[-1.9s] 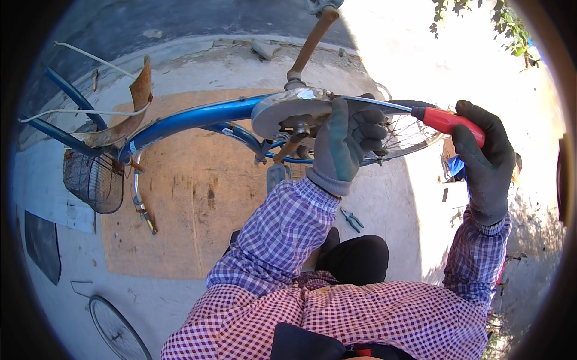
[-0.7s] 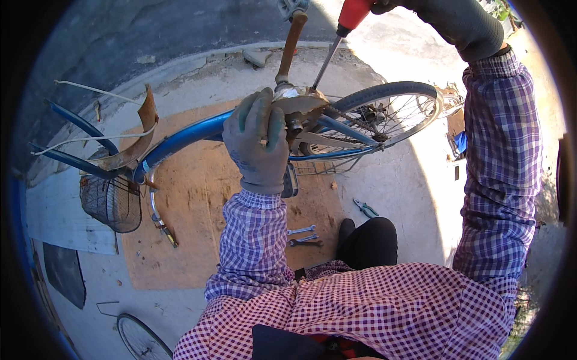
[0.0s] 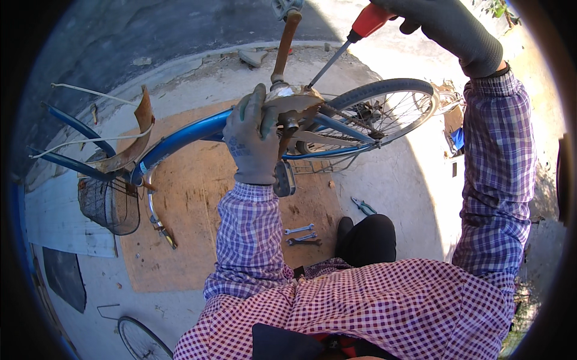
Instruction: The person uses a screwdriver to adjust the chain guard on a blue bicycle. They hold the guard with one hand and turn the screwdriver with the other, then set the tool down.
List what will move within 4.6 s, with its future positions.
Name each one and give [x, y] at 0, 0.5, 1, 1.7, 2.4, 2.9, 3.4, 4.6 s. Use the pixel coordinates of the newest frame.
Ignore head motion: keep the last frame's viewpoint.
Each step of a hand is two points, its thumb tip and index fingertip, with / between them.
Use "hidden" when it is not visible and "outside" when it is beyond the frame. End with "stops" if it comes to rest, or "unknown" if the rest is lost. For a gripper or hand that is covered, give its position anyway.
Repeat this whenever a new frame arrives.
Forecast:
red-handled screwdriver: [354, 36] [377, 45] [379, 53] [380, 55] [382, 60] [381, 60] [381, 61] [383, 66]
right hand: outside outside/[390, 7] [402, 28]/[402, 22] [399, 17]/[391, 11] [408, 27]/[412, 36] [409, 36]/[411, 28] [408, 30]/[410, 31] [398, 29]/[402, 24]

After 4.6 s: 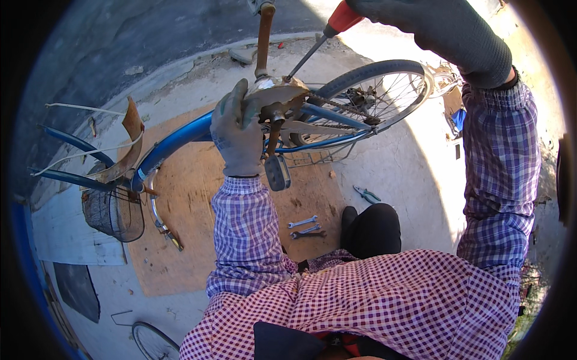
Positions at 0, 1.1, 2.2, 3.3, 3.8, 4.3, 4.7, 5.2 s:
red-handled screwdriver: [330, 31] [334, 34] [333, 26] [338, 26] [321, 44] [311, 53] [312, 49] [326, 27]
left hand: [254, 101]/[245, 83] [255, 96]/[249, 82] [256, 96]/[246, 82] [254, 90]/[248, 78] [232, 100]/[229, 89] [242, 116]/[230, 102] [255, 128]/[245, 123] [256, 128]/[248, 124]

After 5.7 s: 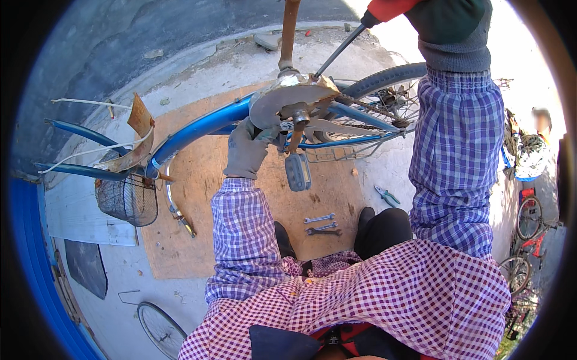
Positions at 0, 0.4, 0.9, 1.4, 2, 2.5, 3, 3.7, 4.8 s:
red-handled screwdriver: [368, 21] [372, 25] [369, 14] [371, 22] [380, 24] [379, 22] [382, 27] [377, 24] [394, 30]
left hand: [276, 126]/[268, 118] [276, 128]/[269, 118] [278, 128]/[271, 119] [277, 129]/[271, 120] [278, 130]/[271, 121] [277, 129]/[272, 121] [278, 128]/[270, 119] [276, 129]/[270, 121] [283, 90]/[278, 74]

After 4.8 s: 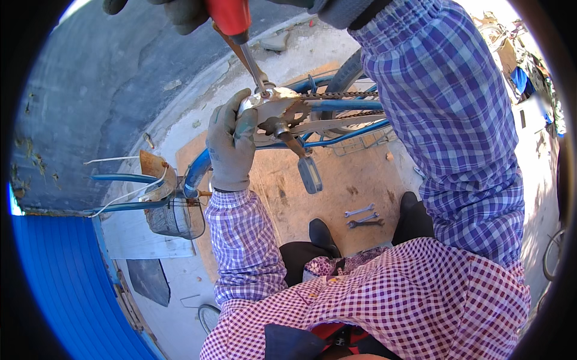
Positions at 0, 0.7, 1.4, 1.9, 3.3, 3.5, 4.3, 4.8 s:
red-handled screwdriver: [238, 33] [257, 45] [232, 57] [231, 57] [255, 30] [245, 40] [256, 26] [247, 33]
left hand: [251, 109]/[246, 94] [243, 119]/[238, 110] [245, 115]/[245, 106] [247, 117]/[247, 109] [255, 114]/[249, 103] stops

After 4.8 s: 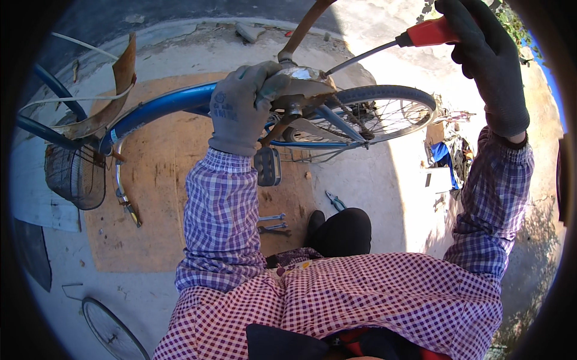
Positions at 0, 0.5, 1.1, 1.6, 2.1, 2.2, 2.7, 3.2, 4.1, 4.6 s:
red-handled screwdriver: [403, 40] [411, 41] [419, 45] [447, 59] [402, 34] [399, 32] [396, 38] [412, 36] [415, 40] [404, 36]
left hand: [286, 78]/[275, 66] [278, 79]/[274, 68] [266, 76]/[259, 67] [262, 76]/[260, 68] [267, 73]/[265, 66] [269, 73]/[267, 65] [275, 76]/[271, 65] [279, 75]/[274, 66] [272, 74]/[268, 65] [266, 72]/[260, 63]
right hand: outside/[444, 8] [461, 13]/outside [463, 14]/outside [491, 23]/[443, 1] outside outside [492, 2]/outside unknown

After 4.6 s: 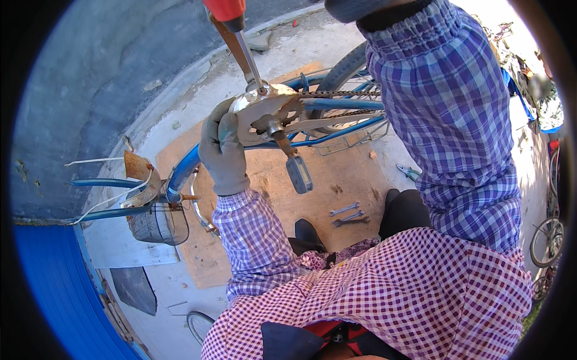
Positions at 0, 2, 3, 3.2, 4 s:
red-handled screwdriver: [234, 25] [252, 53] [246, 50] [256, 50] [270, 33]
left hand: [228, 115]/[228, 103] [246, 108]/[245, 93] [250, 108]/[242, 92] stops
right hand: outside outside [192, 5]/outside [214, 10]/outside outside

